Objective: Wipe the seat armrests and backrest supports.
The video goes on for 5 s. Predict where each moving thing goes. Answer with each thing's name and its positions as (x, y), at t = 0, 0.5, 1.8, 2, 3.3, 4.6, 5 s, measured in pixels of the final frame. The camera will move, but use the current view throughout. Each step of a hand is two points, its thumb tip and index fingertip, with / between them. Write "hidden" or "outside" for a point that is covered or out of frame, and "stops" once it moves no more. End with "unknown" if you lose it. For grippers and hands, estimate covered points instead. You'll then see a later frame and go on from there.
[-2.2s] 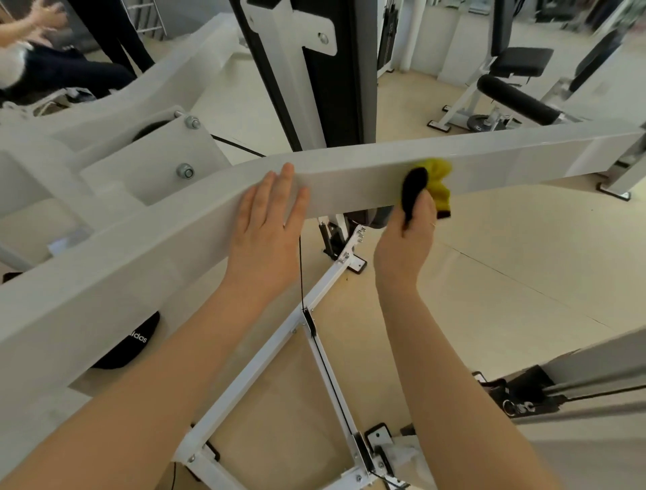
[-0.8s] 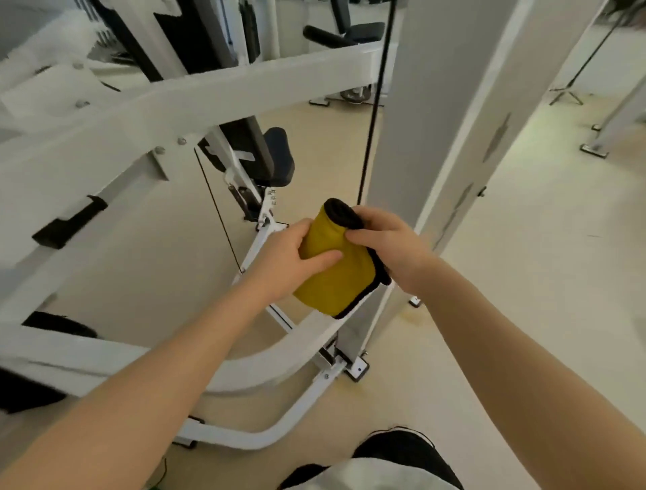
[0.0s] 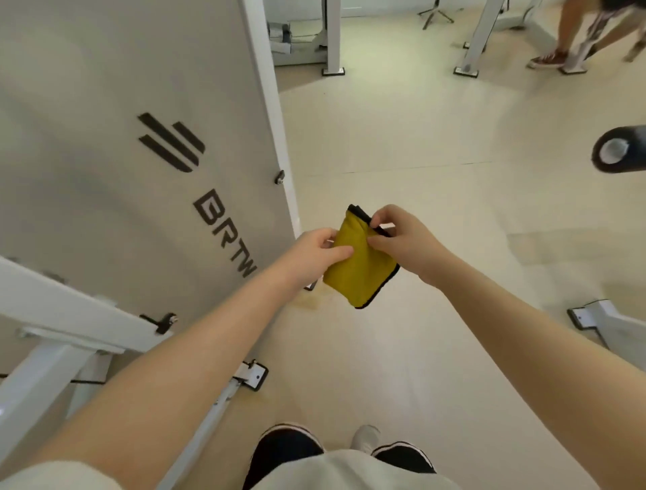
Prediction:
yellow cleaning cloth with black trim: (360, 259) (401, 135) (177, 17) (126, 5) outside outside outside
left hand: (355, 246)/(353, 237) (390, 127)/(392, 131) (164, 9)/(161, 14) outside outside outside outside
right hand: (368, 234)/(369, 224) (402, 117)/(399, 117) outside/(152, 4) outside outside outside outside

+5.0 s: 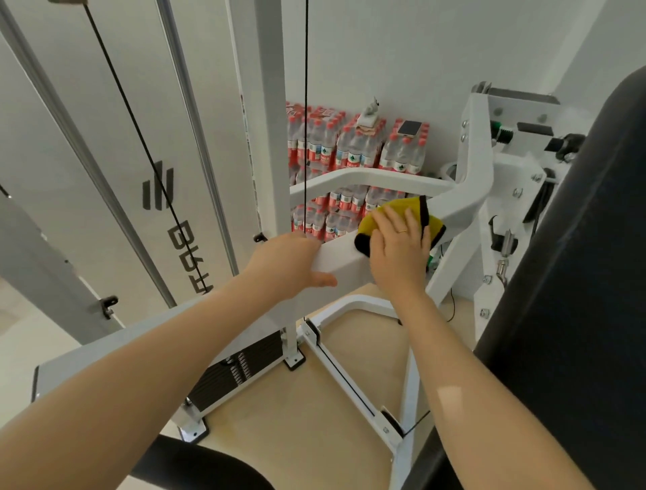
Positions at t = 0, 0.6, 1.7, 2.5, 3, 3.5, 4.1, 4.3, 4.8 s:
yellow cleaning cloth with black trim: (400, 224) (366, 239) (207, 298) (144, 341) (104, 352) (198, 312) (313, 279) (385, 244) (419, 233)
left hand: (340, 275)/(318, 251) (343, 277)/(318, 253) (186, 339)/(158, 311) (72, 403)/(47, 338) (77, 400)/(54, 349) (59, 379)/(56, 326) (252, 302)/(257, 259) (269, 299)/(272, 261) (302, 285)/(303, 243)
right hand: (377, 225)/(373, 206) (343, 252)/(339, 239) (144, 314)/(158, 304) (105, 352)/(122, 312) (51, 373)/(62, 328) (182, 358)/(167, 315) (279, 296)/(304, 258) (362, 246)/(395, 231) (396, 231)/(437, 224)

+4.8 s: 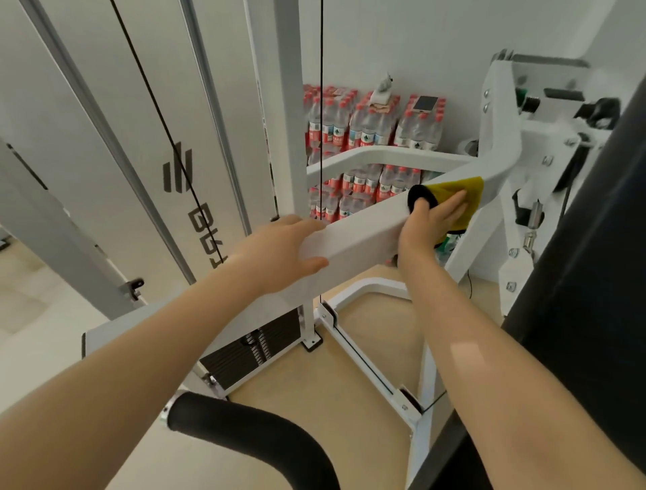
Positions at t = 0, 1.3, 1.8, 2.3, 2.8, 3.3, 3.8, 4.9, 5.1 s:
yellow cleaning cloth with black trim: (446, 203) (292, 292) (225, 318) (207, 291) (231, 292) (367, 216) (280, 255) (176, 371) (169, 375)
left hand: (332, 255)/(329, 214) (214, 278)/(232, 252) (145, 321)/(165, 292) (160, 327)/(161, 289) (171, 339)/(156, 290) (266, 293)/(259, 246) (174, 330)/(170, 301) (118, 355)/(139, 308) (120, 354)/(140, 307)
right hand: (421, 201)/(465, 193) (270, 325)/(255, 298) (236, 325)/(194, 350) (194, 324)/(176, 274) (205, 288)/(194, 265) (349, 198)/(353, 207) (260, 268)/(273, 245) (157, 391)/(179, 380) (140, 390)/(172, 377)

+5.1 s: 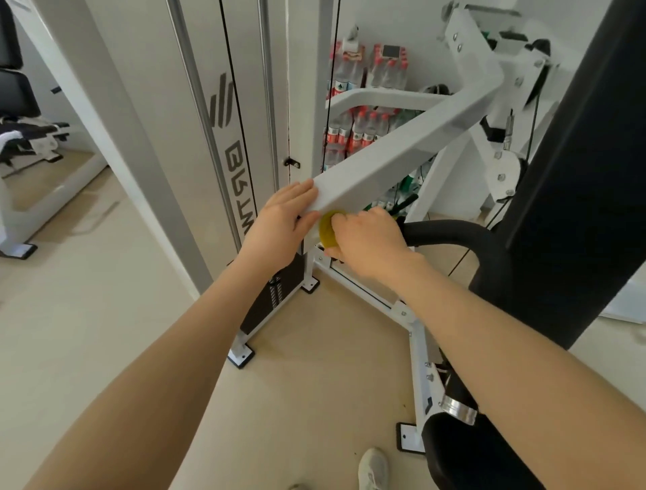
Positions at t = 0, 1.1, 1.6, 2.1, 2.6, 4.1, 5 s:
yellow cleaning cloth with black trim: (341, 227) (362, 242) (490, 234) outside outside outside outside
left hand: (315, 208)/(316, 177) (304, 237)/(309, 201) (390, 277)/(399, 234) (605, 438)/(620, 414) outside outside outside
right hand: (322, 241)/(339, 232) (338, 214)/(349, 222) (525, 193)/(497, 204) outside outside outside outside

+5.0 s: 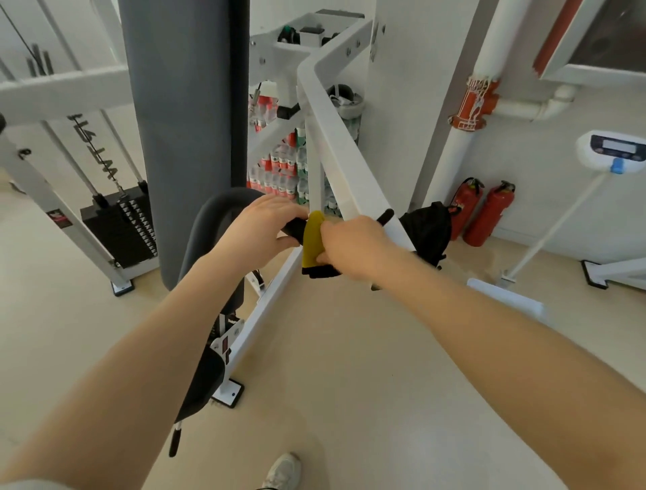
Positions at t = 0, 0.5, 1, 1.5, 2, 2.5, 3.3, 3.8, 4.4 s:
yellow cleaning cloth with black trim: (319, 245) (325, 246) (403, 156) (354, 201) (348, 210) (351, 218) (365, 177) (384, 192) (371, 189)
left hand: (302, 238)/(310, 213) (301, 237)/(308, 214) (314, 228)/(324, 202) (320, 239)/(330, 231) (323, 225)/(321, 241) (318, 225)/(313, 242) (377, 188)/(351, 174) (380, 210)/(355, 184) (378, 208)/(353, 183)
right hand: (318, 247)/(328, 235) (319, 255)/(336, 239) (397, 178)/(386, 144) (359, 206)/(338, 197) (336, 198)/(339, 214) (344, 205)/(340, 222) (368, 180)/(367, 160) (377, 178)/(359, 190) (364, 166)/(348, 185)

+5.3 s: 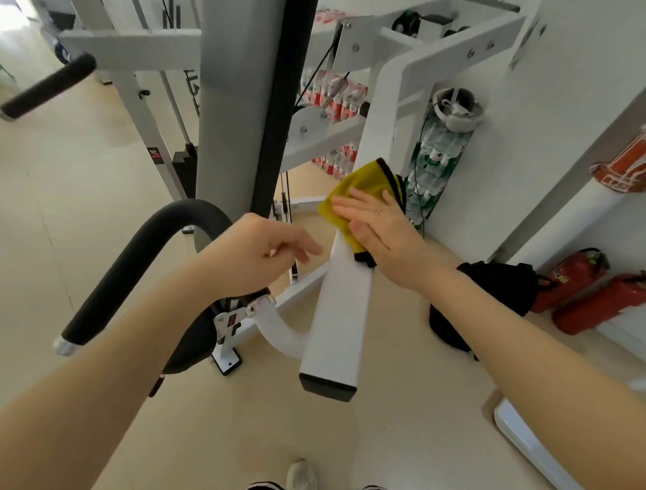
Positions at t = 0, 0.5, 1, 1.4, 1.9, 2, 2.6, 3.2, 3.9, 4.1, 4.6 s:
yellow cleaning cloth with black trim: (363, 203) (357, 175) (356, 172) (359, 194) (380, 179) (383, 199) (383, 178) (382, 158) (384, 141) (380, 141) (361, 154)
left hand: (295, 246)/(326, 245) (289, 276)/(274, 297) (326, 244)/(327, 240) (362, 266)/(336, 248) (370, 268)/(356, 200) (372, 269)/(360, 190) (391, 213)/(383, 168) (406, 218)/(387, 169) (402, 224)/(378, 179) (400, 231)/(374, 204) (399, 224)/(362, 214)
right hand: (352, 212)/(332, 195) (320, 202)/(329, 213) (332, 191)/(332, 203) (333, 228)/(325, 236) (373, 186)/(387, 160) (372, 201)/(382, 174) (377, 181)/(379, 158) (373, 164)/(391, 138) (369, 154)/(338, 158) (350, 175)/(337, 188) (324, 186)/(348, 189)

